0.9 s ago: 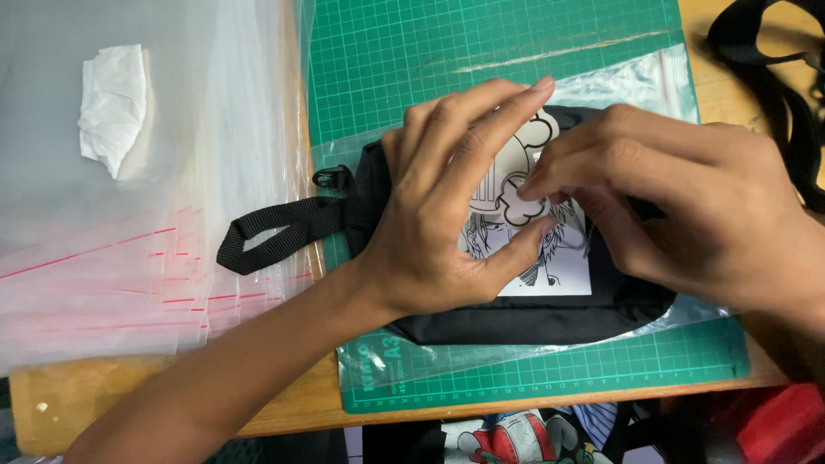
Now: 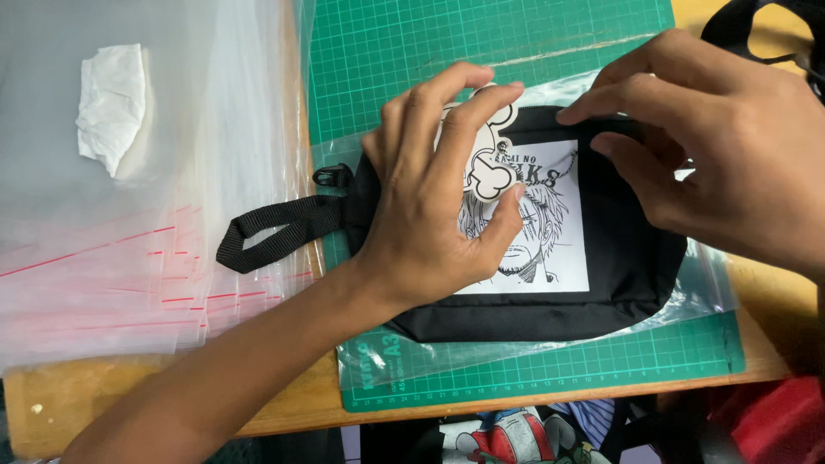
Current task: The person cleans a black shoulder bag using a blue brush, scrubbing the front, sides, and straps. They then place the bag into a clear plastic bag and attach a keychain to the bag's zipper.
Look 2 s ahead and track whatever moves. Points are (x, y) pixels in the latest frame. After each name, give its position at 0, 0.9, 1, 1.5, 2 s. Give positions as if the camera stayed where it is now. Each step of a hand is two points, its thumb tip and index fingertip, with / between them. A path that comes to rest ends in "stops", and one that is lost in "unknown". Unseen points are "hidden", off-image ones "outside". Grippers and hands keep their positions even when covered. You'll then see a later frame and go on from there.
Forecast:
left hand: (520, 192)/(515, 95) (519, 189)/(513, 93) (519, 188)/(513, 95) (496, 201)/(517, 125) (513, 198)/(525, 138)
right hand: (603, 135)/(571, 120) (535, 197)/(548, 178) (545, 186)/(557, 174) (601, 106)/(593, 103) (615, 90)/(597, 90)

